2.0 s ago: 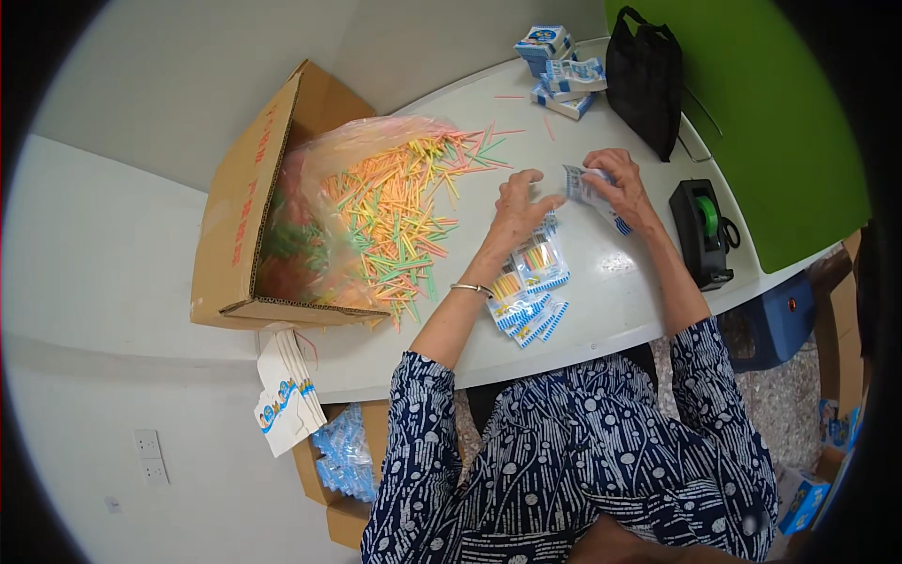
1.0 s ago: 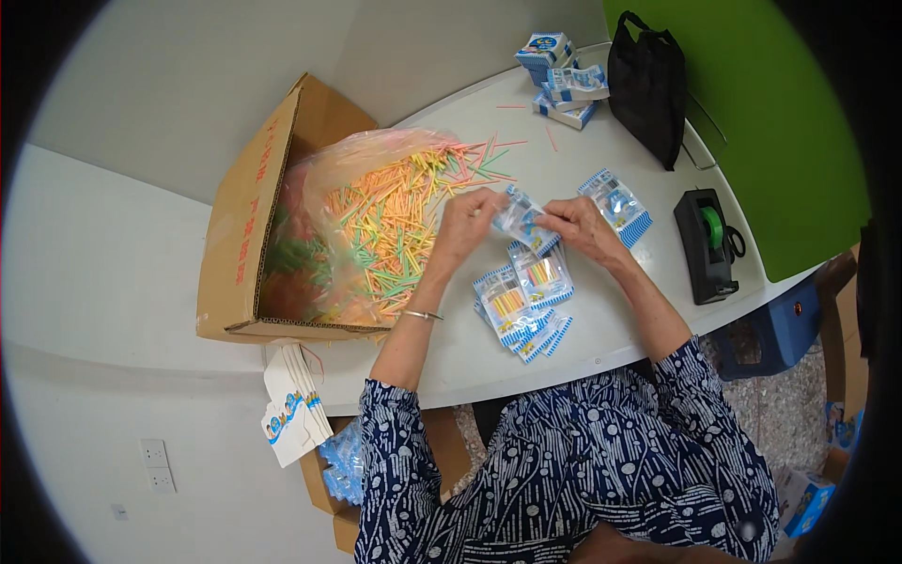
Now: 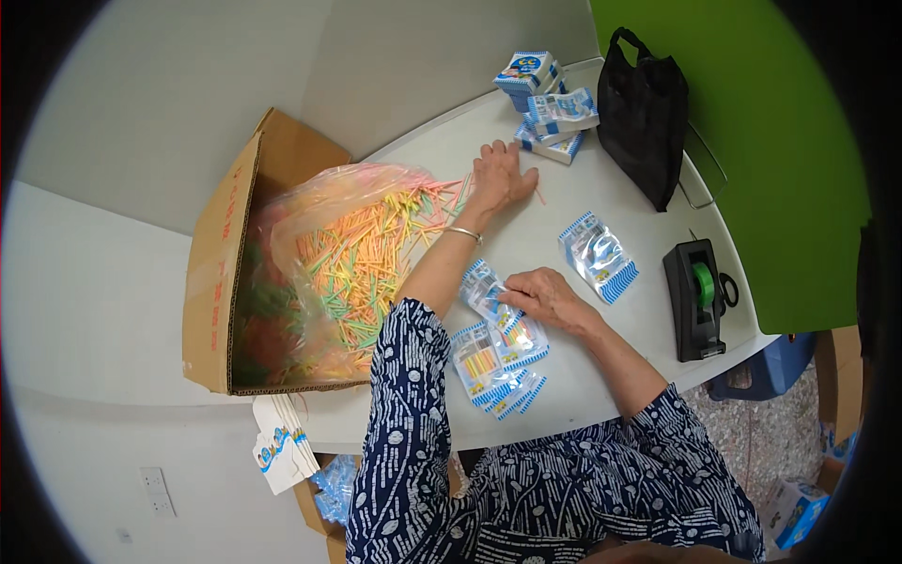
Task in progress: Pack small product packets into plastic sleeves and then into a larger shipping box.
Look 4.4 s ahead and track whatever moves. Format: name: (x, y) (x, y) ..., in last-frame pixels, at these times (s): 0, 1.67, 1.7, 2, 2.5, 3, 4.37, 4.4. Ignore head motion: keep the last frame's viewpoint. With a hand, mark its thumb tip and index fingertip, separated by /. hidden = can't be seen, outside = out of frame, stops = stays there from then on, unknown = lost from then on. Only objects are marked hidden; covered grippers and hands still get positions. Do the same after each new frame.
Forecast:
bunch of yellow and orange candy sticks: hidden (385, 186) (384, 187) (371, 208) (394, 242) (406, 264) (488, 307) (488, 307)
left hand: (534, 176)/(516, 154) (396, 197)/(399, 183) (395, 199)/(398, 184) (386, 212)/(380, 200) (383, 224)/(403, 223) (401, 241)/(431, 233) (466, 283)/(471, 254) (472, 285)/(469, 253)
right hand: (504, 298)/(522, 301) (506, 295)/(528, 298) (506, 294)/(527, 297) (505, 293)/(527, 297) (503, 284)/(517, 293) (510, 295)/(523, 301) (505, 299)/(504, 305) (505, 298)/(502, 303)

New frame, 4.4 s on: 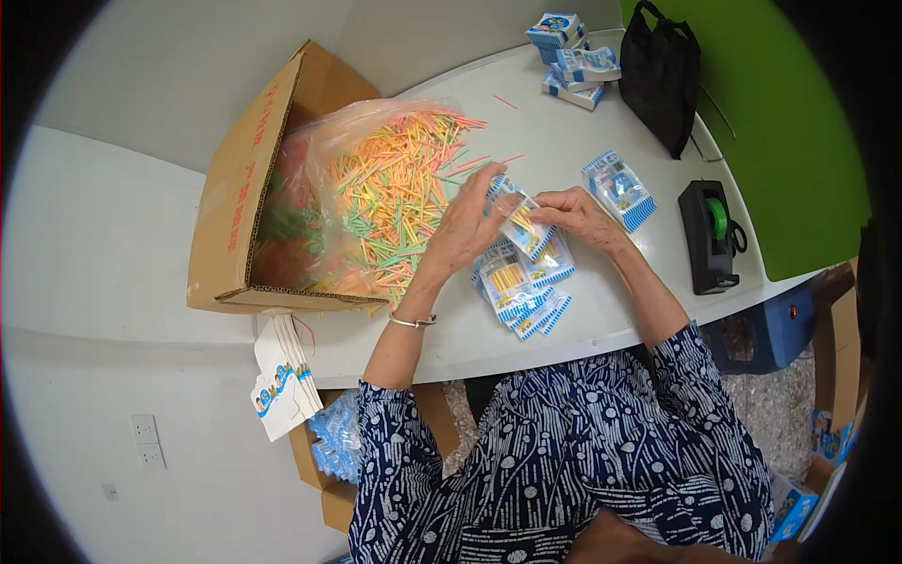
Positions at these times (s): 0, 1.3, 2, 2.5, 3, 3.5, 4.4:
blue-striped clear plastic sleeve: (517, 214) (556, 246) (548, 248) stops
blue-striped clear plastic sleeve: (617, 189) (612, 187) (584, 168) (543, 210) (534, 218) (531, 221) (537, 214)
bunch of yellow and orange candy sticks: (520, 219) (548, 257) stops
bunch of pink and orange candy sticks: hidden hidden hidden hidden hidden (421, 110) (420, 133)
left hand: (507, 193)/(502, 168) (545, 228)/(542, 205) (544, 179)/(530, 163) (525, 191)/(524, 188) (465, 148)/(456, 148) (427, 122)/(435, 106) (423, 128)/(427, 128)
right hand: (534, 216)/(530, 224) (594, 179)/(601, 168) (598, 165)/(601, 160) (549, 207)/(555, 215) (545, 213)/(561, 229) stops

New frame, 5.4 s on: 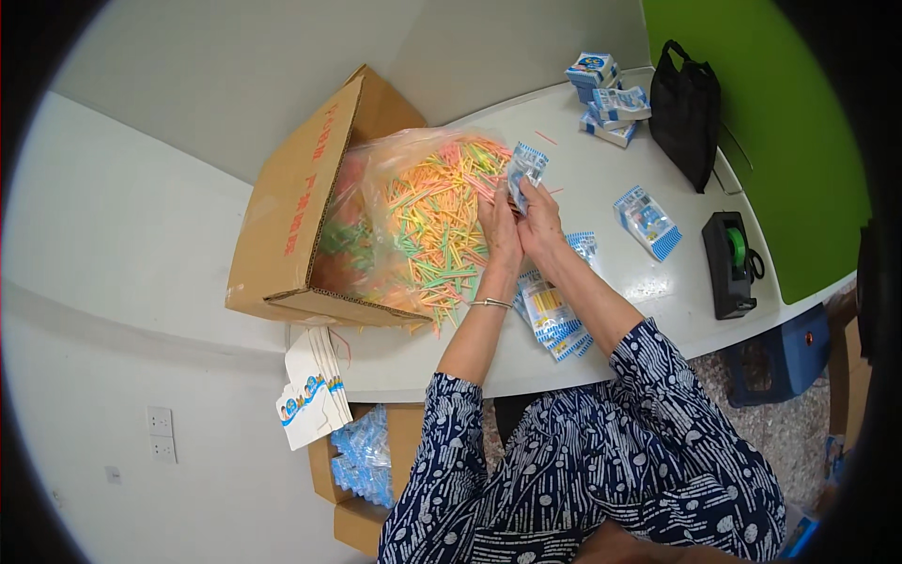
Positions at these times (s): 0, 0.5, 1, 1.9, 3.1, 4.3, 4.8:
blue-striped clear plastic sleeve: (524, 175) (526, 174) (535, 214) (535, 217) (579, 197) (555, 228) (562, 233)
bunch of pink and orange candy sticks: (495, 193) (494, 194) (463, 174) (534, 217) (581, 203) (557, 233) (563, 237)
single thin candy stick: hidden hidden hidden hidden hidden (500, 163) (538, 209)
left hand: (502, 181)/(504, 175) (493, 185)/(499, 178) (455, 159)/(472, 154) (522, 204)/(513, 179) (500, 223)/(500, 218) (504, 161)/(504, 149) (546, 212)/(546, 203)
right hand: (523, 177)/(516, 173) (525, 174)/(518, 170) (540, 218)/(536, 221) (544, 215)/(534, 220) (577, 205)/(575, 219) (555, 234)/(568, 237) (557, 243)/(566, 243)

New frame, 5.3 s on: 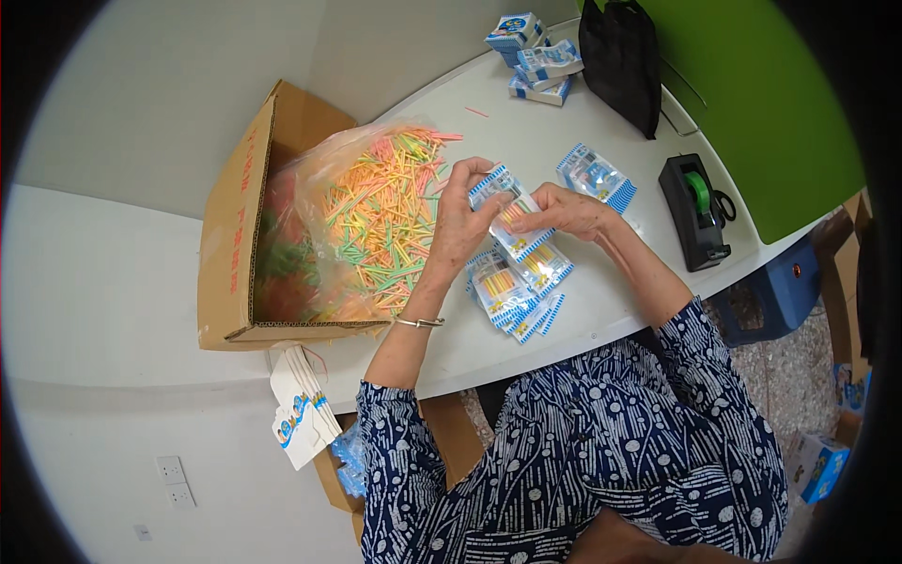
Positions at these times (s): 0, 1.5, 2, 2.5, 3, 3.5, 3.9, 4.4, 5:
blue-striped clear plastic sleeve: (510, 211) (534, 251) stops
blue-striped clear plastic sleeve: (595, 176) (515, 195) (503, 210) (511, 192) (505, 186) (508, 188) (508, 186) (512, 175) (448, 166)
bunch of pink and orange candy sticks: (513, 217) (539, 258) stops
bunch of yellow and green candy sticks: hidden hidden hidden hidden hidden hidden (400, 139) (380, 164) (419, 195)
left hand: (506, 199)/(490, 168) (508, 191)/(511, 187) (484, 197)/(486, 199) (492, 181)/(492, 185) (400, 147)/(399, 138) (406, 148)/(414, 129) (409, 155)/(412, 141) (387, 160)/(394, 158) (417, 178)/(428, 171)
right hand: (513, 229)/(511, 233) (533, 193)/(537, 182) (511, 208)/(523, 218) (515, 195)/(534, 207) (520, 193)/(540, 208) (520, 197)/(543, 211) (520, 196)/(541, 209) (523, 181)/(539, 197) (447, 170)/(437, 169)

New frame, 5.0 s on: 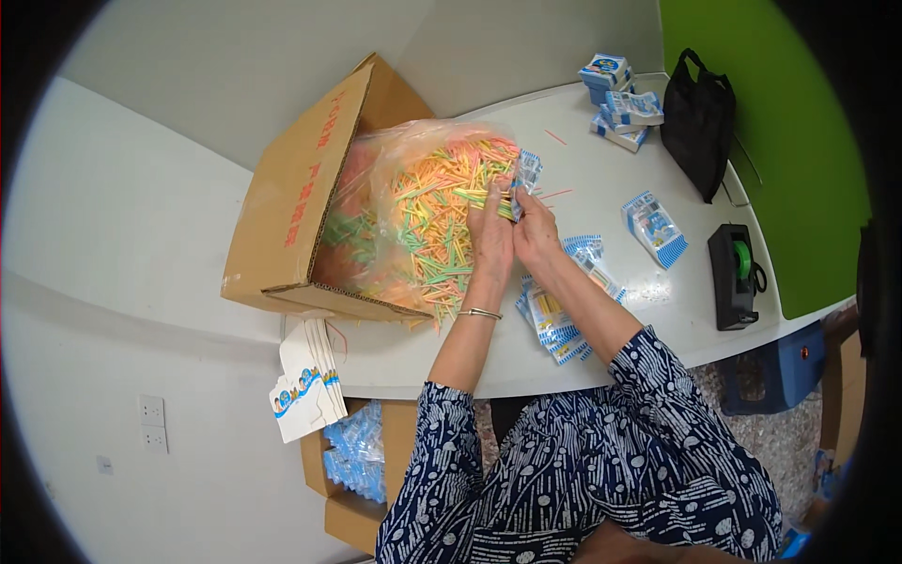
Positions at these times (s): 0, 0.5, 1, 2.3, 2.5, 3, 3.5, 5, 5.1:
blue-striped clear plastic sleeve: (526, 182) (504, 176) (515, 198) (537, 230) (537, 223) (537, 228) (556, 236) (591, 278) (591, 278)
blue-striped clear plastic sleeve: (653, 227) (653, 227) (653, 227) (653, 227) (653, 227) (653, 227) (653, 227) (601, 223) (597, 224)
bunch of yellow and green candy sticks: (488, 202) (466, 207) (443, 193) (492, 195) (518, 209) (535, 233) (553, 241) (589, 288) (589, 288)
left hand: (490, 185)/(501, 181) (464, 190)/(473, 192) (447, 183)/(452, 192) (505, 186)/(525, 187) (509, 189)/(520, 180) (532, 210)/(524, 185) (556, 213)/(554, 189) (586, 217)/(584, 214) (583, 218)/(582, 216)
right hand: (519, 185)/(509, 181) (505, 182)/(495, 185) (524, 203)/(526, 216) (545, 236)/(537, 239) (542, 227)/(532, 230) (539, 224)/(527, 225) (552, 244)/(551, 249) (609, 226)/(611, 205) (607, 226)/(610, 204)

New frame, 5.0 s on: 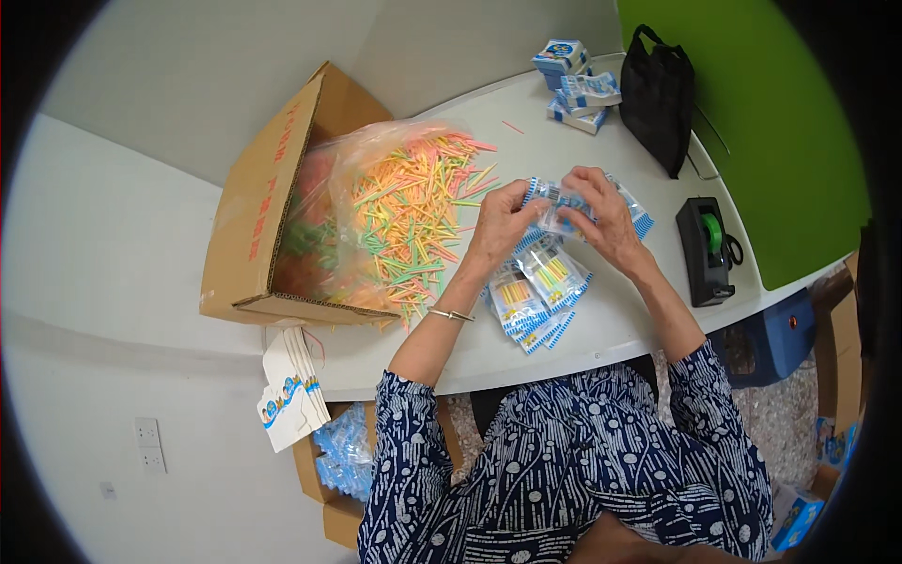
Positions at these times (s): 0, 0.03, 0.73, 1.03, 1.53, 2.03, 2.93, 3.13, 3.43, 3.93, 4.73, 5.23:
blue-striped clear plastic sleeve: (560, 207) (556, 208) (535, 211) (542, 207) (538, 212) (535, 213) (543, 201) (517, 178) (487, 168) (464, 172) (483, 210) (495, 212)
bunch of pink and yellow candy sticks: hidden hidden hidden hidden hidden (435, 141) (425, 183) (426, 193) (452, 197) (446, 202) (423, 175) (452, 185)
left hand: (546, 203)/(544, 200) (543, 205)/(542, 203) (492, 191)/(493, 190) (423, 165)/(424, 155) (437, 151)/(443, 137) (440, 154)/(447, 141) (412, 169)/(424, 173) (420, 181)/(434, 183) (454, 183)/(467, 178) (443, 182)/(458, 183) (420, 156)/(447, 152) (457, 173)/(486, 175)
right hand: (570, 209)/(569, 188) (567, 210)/(568, 187) (547, 212)/(553, 223) (552, 203)/(562, 219) (547, 212)/(564, 226) (545, 212)/(558, 226) (547, 200)/(557, 216) (521, 186)/(524, 200) (483, 169)/(479, 176) (470, 168)/(464, 170) (496, 208)/(492, 214) (504, 209)/(496, 210)

